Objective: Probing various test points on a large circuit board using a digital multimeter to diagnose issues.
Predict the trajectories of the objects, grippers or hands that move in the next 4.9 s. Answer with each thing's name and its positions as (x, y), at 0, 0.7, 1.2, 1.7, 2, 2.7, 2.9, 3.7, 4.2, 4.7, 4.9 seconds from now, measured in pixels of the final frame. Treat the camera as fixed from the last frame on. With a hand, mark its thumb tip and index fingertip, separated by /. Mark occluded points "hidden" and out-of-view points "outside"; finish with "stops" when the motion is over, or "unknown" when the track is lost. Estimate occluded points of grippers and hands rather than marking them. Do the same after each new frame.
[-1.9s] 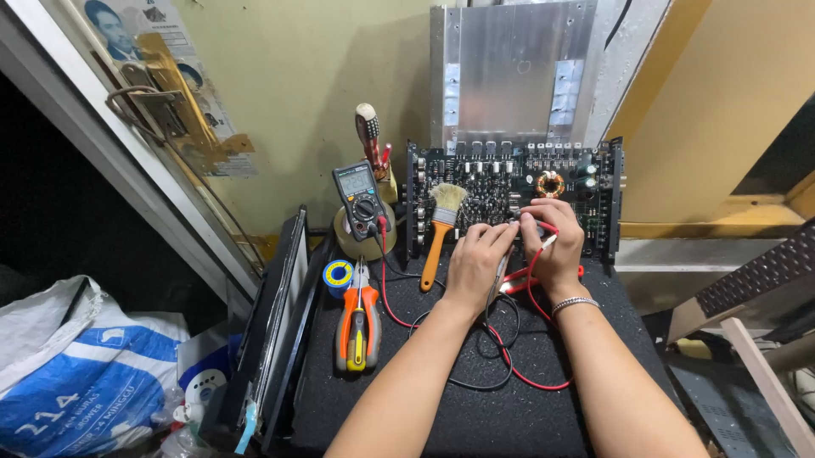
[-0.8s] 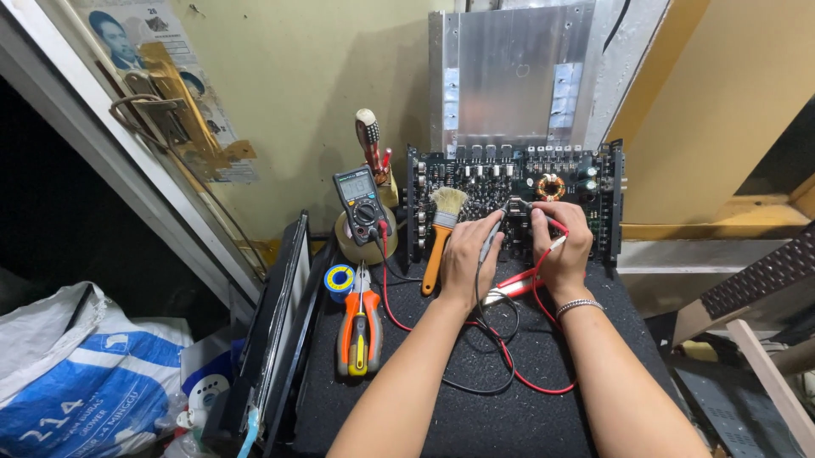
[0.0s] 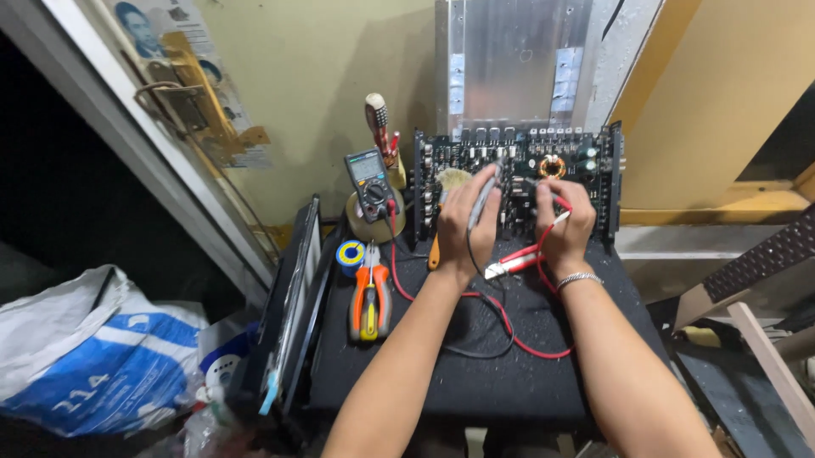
grey multimeter probe with black lead: (484, 195) (426, 289) (435, 290) (468, 232) (494, 210) (545, 222) (551, 230) stops
multimeter probe with red lead: (549, 192) (526, 239) (561, 241) (590, 229) (646, 214) (633, 216) (618, 216) (601, 214) stops
left hand: (497, 190)/(497, 167) (439, 284)/(441, 270) (440, 281)/(441, 267) (485, 217)/(490, 201) (506, 200)/(513, 194) (558, 222)/(563, 205) (563, 229)/(569, 212) stops
right hand: (546, 182)/(543, 186) (523, 239)/(529, 244) (557, 236)/(562, 264) (596, 212)/(574, 223) (651, 193)/(634, 185) (640, 203)/(619, 204) (618, 206)/(608, 204) (601, 209)/(589, 208) stops

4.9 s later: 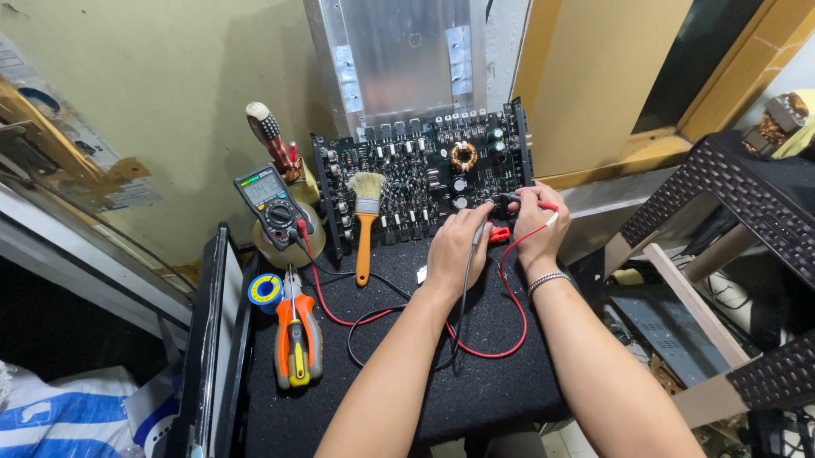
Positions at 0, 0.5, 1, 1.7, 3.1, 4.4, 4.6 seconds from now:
grey multimeter probe with black lead: (483, 224) (478, 223) (465, 214) stops
multimeter probe with red lead: (526, 200) (539, 200) (515, 197) (502, 192) stops
left hand: (490, 226)/(493, 204) (492, 221)/(496, 201) (472, 213)/(475, 191) stops
right hand: (525, 195)/(515, 194) (538, 192)/(526, 191) (510, 189)/(506, 186) (499, 191)/(496, 184) (506, 191)/(501, 182) (506, 194)/(498, 190) (504, 194)/(496, 189)

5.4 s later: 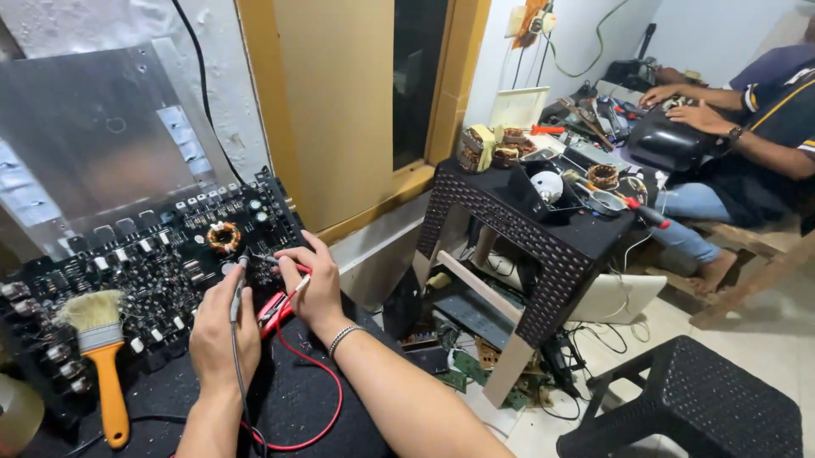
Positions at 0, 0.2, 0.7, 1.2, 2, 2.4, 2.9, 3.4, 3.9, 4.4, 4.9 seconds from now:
grey multimeter probe with black lead: (238, 290) (238, 291) (240, 290) (240, 288) (244, 290) (249, 289) (247, 291) (249, 290) (249, 293) (244, 293) (255, 293)
multimeter probe with red lead: (283, 263) (282, 262) (284, 260) (282, 260) (286, 258) (295, 256) stops
left hand: (247, 293)/(241, 266) (246, 292)/(242, 267) (248, 291)/(243, 266) (249, 290)/(245, 265) (254, 292)/(246, 265) (259, 291)/(252, 269) (256, 290)/(251, 269) (258, 291)/(253, 266) (258, 293)/(254, 268) (253, 291)/(249, 265) (262, 294)/(259, 267)

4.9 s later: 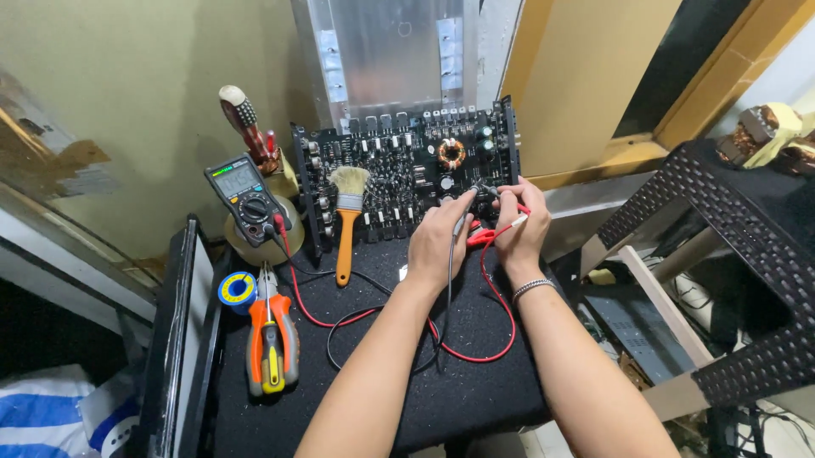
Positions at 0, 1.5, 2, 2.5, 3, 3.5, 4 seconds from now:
grey multimeter probe with black lead: (463, 214) (461, 207) (467, 202) (467, 209) (468, 217) (436, 200) (435, 199)
multimeter probe with red lead: (506, 200) (507, 196) (505, 195) (507, 200) (505, 201) (519, 189) (516, 193)
left hand: (469, 217)/(474, 192) (470, 210)/(471, 191) (477, 204)/(475, 190) (475, 212)/(474, 194) (476, 219)/(476, 198) (443, 198)/(447, 184) (441, 199)/(444, 186)
right hand: (508, 195)/(499, 194) (508, 191)/(499, 189) (508, 191)/(497, 189) (511, 196)/(499, 192) (508, 196)/(498, 191) (546, 179)/(512, 176) (517, 175)/(505, 182)

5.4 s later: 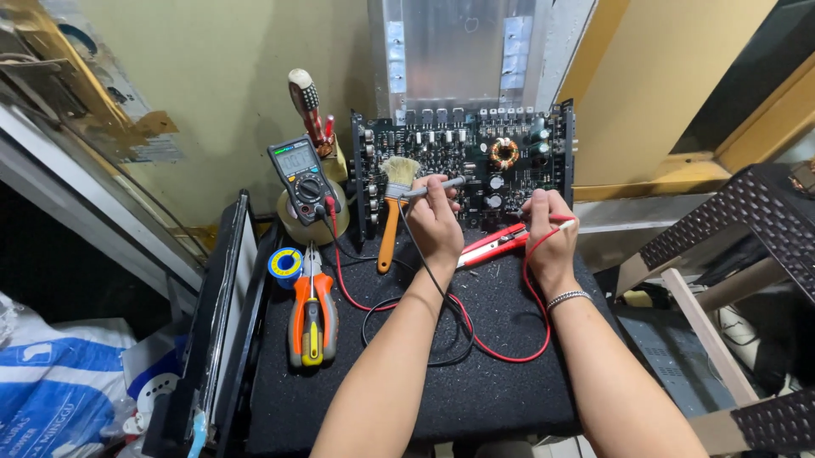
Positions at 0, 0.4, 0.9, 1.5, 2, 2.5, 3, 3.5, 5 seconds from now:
grey multimeter probe with black lead: (436, 187) (434, 186) (434, 186) (434, 188) (449, 186) (499, 200) (493, 197) (499, 206) (496, 208)
multimeter probe with red lead: (541, 215) (499, 219) (492, 215) (490, 216) (514, 219) (500, 184) hidden hidden hidden
left hand: (432, 181)/(448, 183) (430, 179)/(444, 181) (431, 179)/(442, 181) (433, 181)/(442, 184) (453, 181)/(458, 175) (508, 200)/(510, 181) (505, 193)/(490, 180) (515, 199)/(496, 180) (515, 204)/(503, 183)
right hand: (540, 189)/(524, 209) (491, 213)/(478, 209) (485, 213)/(479, 200) (483, 213)/(477, 201) (504, 201)/(497, 198) (469, 223)/(475, 199) (458, 237)/(469, 199) (461, 232)/(470, 195) (468, 223)/(471, 190)

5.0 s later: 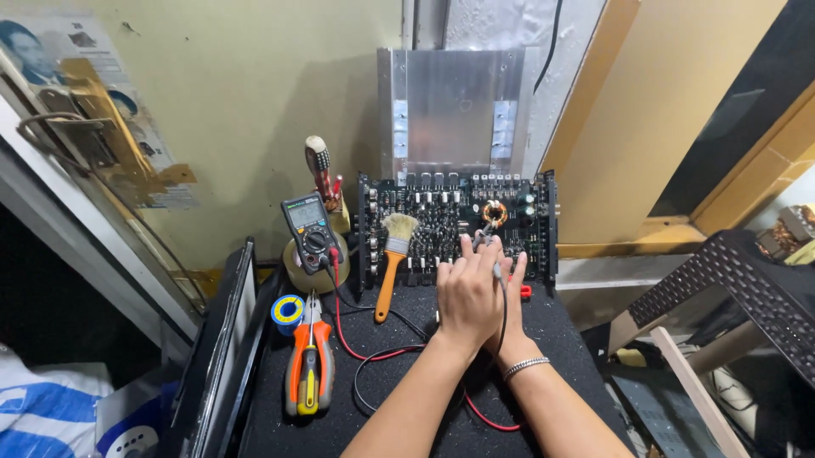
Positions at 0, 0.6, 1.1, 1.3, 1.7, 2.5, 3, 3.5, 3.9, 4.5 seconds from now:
grey multimeter probe with black lead: (494, 263) (453, 248) (441, 242) (439, 240) (444, 242) (433, 241) (432, 235) (442, 253) stops
multimeter probe with red lead: hidden (489, 255) (492, 262) (499, 256) (498, 259) (506, 253) (497, 255) (492, 253) (489, 256) (487, 258)
left hand: (511, 261)/(500, 241) (467, 243)/(470, 225) (442, 230)/(456, 230) (440, 230)/(453, 229) (441, 233)/(456, 233) (434, 231)/(445, 232) (440, 227)/(443, 218) (451, 249)/(450, 236) (454, 253)/(453, 243) (452, 254)/(454, 243)
right hand: (467, 277)/(470, 245) (479, 273)/(482, 244) (486, 263)/(479, 250) (498, 259)/(489, 238) (494, 259)/(489, 236) (496, 251)/(497, 236) (489, 255)/(491, 245) (487, 258)/(487, 239) (484, 259)/(482, 243) (482, 260)/(479, 244)

